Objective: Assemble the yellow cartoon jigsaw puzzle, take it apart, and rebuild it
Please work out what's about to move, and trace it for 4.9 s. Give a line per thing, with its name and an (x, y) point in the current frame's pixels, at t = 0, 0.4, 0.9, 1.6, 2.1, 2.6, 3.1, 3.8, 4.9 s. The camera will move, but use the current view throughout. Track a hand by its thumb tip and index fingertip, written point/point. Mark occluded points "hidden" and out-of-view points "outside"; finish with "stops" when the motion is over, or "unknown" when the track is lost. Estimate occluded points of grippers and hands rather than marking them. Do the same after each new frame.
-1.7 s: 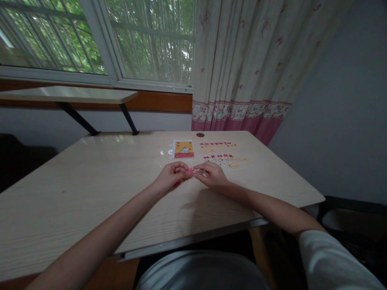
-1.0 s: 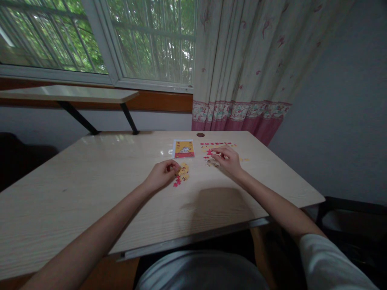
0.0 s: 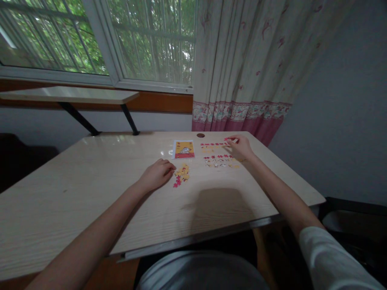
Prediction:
red puzzle piece: (227, 140) (235, 143) stops
yellow puzzle piece: hidden hidden hidden hidden hidden (189, 171) (189, 174) (212, 148) (244, 165)
left hand: (173, 171)/(174, 171) (172, 171)/(174, 172) (173, 171)/(174, 172) (174, 172)/(175, 172) (182, 175)/(181, 174) (188, 175)/(186, 176) (189, 175)/(188, 174) (173, 169)/(174, 169) (175, 170)/(175, 171)
right hand: (228, 141)/(228, 140) (235, 144)/(236, 143) (235, 144)/(235, 143) (223, 145)/(222, 145) (193, 176)/(191, 175) (193, 173)/(192, 171) (192, 174)/(192, 173) (217, 150)/(215, 149) (246, 167)/(249, 168)

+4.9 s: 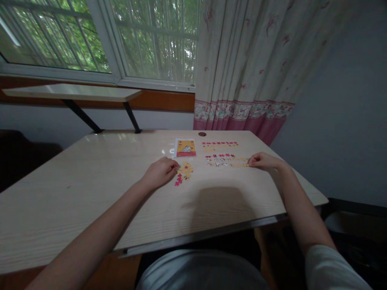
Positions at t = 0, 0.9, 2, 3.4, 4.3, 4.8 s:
yellow puzzle piece: (247, 164) (238, 162) (241, 162) stops
right hand: (249, 166)/(251, 168) (241, 164)/(241, 165) (244, 163)/(244, 164) (243, 162)/(242, 163) (227, 164)/(226, 165) (202, 169)/(201, 169)

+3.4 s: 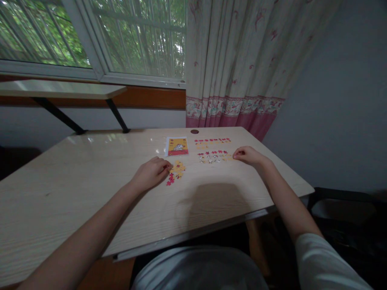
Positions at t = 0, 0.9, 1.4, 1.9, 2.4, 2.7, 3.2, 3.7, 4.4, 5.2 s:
yellow puzzle piece: hidden hidden hidden (180, 167) (177, 165) (177, 166) (199, 142) (197, 145) (236, 151) (239, 157)
right hand: (234, 157)/(234, 158) (219, 161)/(217, 161) (192, 167)/(192, 167) (183, 168)/(183, 168) (181, 166)/(181, 165) (182, 167)/(181, 167) (204, 143)/(203, 143) (202, 145)/(201, 145) (237, 151)/(239, 152) (241, 159)/(243, 160)

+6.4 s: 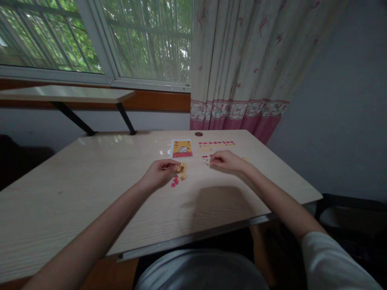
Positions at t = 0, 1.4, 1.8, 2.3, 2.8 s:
yellow puzzle piece: (180, 167) (195, 164) (214, 148) (217, 144) (215, 149)
left hand: (181, 168)/(180, 166) (183, 169)/(182, 167) (170, 168)/(173, 168) stops
right hand: (212, 164)/(212, 165) (200, 165)/(198, 165) (219, 150)/(217, 151) (222, 145)/(220, 145) (217, 150)/(217, 150)

